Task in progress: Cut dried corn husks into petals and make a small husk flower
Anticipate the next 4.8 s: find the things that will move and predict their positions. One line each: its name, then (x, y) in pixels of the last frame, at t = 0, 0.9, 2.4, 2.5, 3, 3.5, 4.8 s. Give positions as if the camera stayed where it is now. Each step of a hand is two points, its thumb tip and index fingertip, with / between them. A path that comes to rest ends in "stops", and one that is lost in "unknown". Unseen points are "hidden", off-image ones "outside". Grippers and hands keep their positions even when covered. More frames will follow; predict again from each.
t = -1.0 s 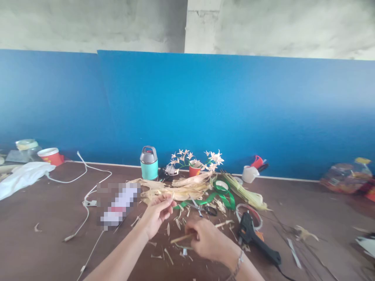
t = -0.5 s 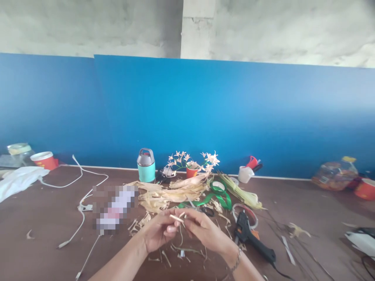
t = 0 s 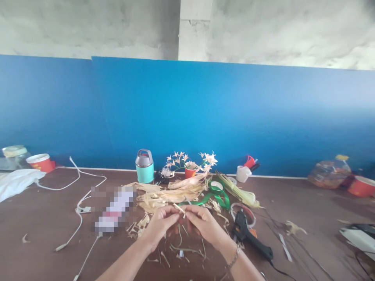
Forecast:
thin wooden stick: (196, 222) (209, 232) (195, 222) (195, 221) (197, 222) (192, 211) (194, 218)
small corn husk flower piece: (179, 214) (175, 209) (176, 210) (178, 209) (175, 207) (176, 206) (177, 209)
right hand: (184, 212)/(177, 211) (192, 221)/(178, 203) (184, 216)/(175, 206) (184, 214)/(176, 207) (186, 216)/(175, 207) (192, 211)/(187, 195) (189, 211)/(183, 198)

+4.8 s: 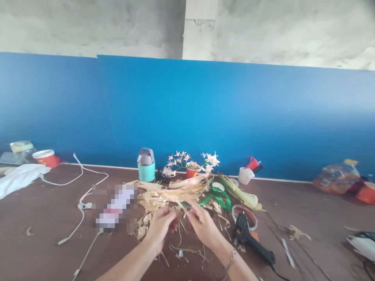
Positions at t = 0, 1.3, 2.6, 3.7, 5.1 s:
thin wooden stick: (195, 218) (209, 226) (196, 219) (196, 217) (208, 234)
left hand: (180, 212)/(177, 217) (168, 222)/(178, 220) (178, 215)/(180, 219) (184, 217)/(184, 217) (178, 211)/(178, 220)
right hand: (189, 211)/(184, 198) (197, 218)/(187, 211) (186, 215)/(181, 213) (186, 214)/(183, 211) (194, 222)/(182, 200)

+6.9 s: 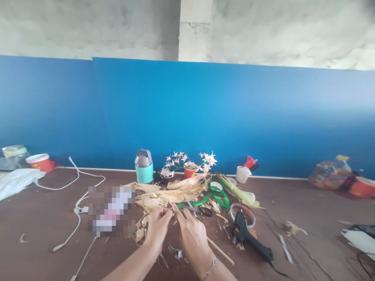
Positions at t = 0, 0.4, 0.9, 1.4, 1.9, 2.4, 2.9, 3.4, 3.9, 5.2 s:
thin wooden stick: (206, 237) (197, 219) (195, 221) (203, 232) (207, 228) (202, 217) (215, 225) (210, 223) (199, 224) (204, 216)
small corn husk flower piece: (172, 208) (173, 204) (174, 207) (169, 206) (176, 209) (179, 211) hidden hidden hidden (177, 204)
left hand: (173, 211)/(173, 219) (174, 206)/(175, 212) (177, 210)/(178, 215) (174, 210)/(172, 218) (177, 211)/(177, 219) (180, 214)/(182, 219) (170, 216)/(173, 217) (167, 213)/(169, 217) (177, 216)/(180, 218) (174, 207)/(175, 213)
right hand: (188, 224)/(174, 205) (190, 206)/(185, 197) (183, 216)/(173, 208) (185, 224)/(172, 207) (189, 215)/(179, 202) (189, 211)/(187, 214) (197, 216)/(194, 218) (192, 213)/(187, 211) (184, 221)/(176, 214) (193, 207)/(189, 203)

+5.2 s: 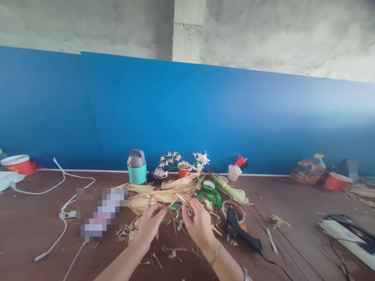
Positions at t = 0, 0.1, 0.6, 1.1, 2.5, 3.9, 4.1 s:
small corn husk flower piece: (171, 204) (168, 204) (159, 206) hidden hidden hidden hidden
left hand: (167, 206)/(169, 213) (166, 206)/(166, 214) (157, 208)/(162, 211) (153, 203)/(156, 211) (176, 217)/(176, 213) (172, 216)/(172, 219) (169, 208)/(170, 214)
right hand: (187, 206)/(182, 203) (187, 206)/(183, 205) (189, 207)/(184, 206) (190, 206)/(186, 205) (180, 215)/(177, 220) (180, 213)/(177, 216) (182, 211)/(176, 200)

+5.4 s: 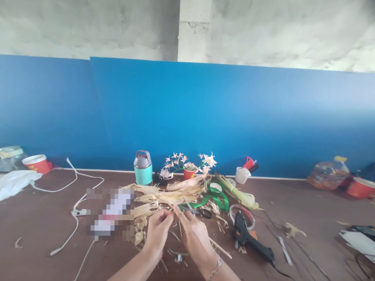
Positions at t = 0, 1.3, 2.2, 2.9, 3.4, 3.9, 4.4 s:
thin wooden stick: (205, 234) (196, 221) (192, 226) (204, 231) (194, 219) (203, 231) (197, 229)
small corn husk flower piece: (173, 211) (180, 216) (178, 217) (174, 212) (175, 207) (175, 212) (177, 211)
left hand: (175, 213)/(173, 224) (183, 218)/(180, 224) (181, 218)/(181, 224) (177, 216)/(174, 223) (177, 210)/(175, 218) (179, 215)/(175, 226) (179, 215)/(179, 221)
right hand: (189, 226)/(175, 204) (184, 217)/(183, 223) (180, 220)/(173, 213) (186, 225)/(172, 210) (188, 213)/(183, 199) (187, 219)/(174, 211) (184, 219)/(179, 201)

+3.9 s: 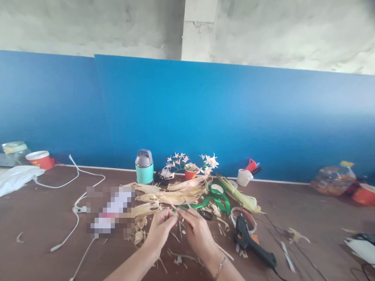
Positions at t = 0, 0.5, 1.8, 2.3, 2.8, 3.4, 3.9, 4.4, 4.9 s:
thin wooden stick: (203, 233) (197, 231) (209, 225) (216, 229) (208, 226) (198, 223) stops
left hand: (179, 216)/(175, 227) (179, 216)/(179, 222) (173, 212)/(178, 211) (166, 214)/(169, 215) (167, 209)/(167, 214) (175, 216)/(180, 220) (181, 214)/(183, 218) (184, 223)/(186, 214) (185, 221)/(182, 224)
right hand: (188, 220)/(175, 211) (184, 220)/(180, 202) (193, 212)/(190, 218) (197, 215)/(191, 212) (191, 215)/(185, 216) (185, 220)/(180, 223) (186, 220)/(187, 228) (186, 218)/(183, 222) (187, 217)/(187, 223)

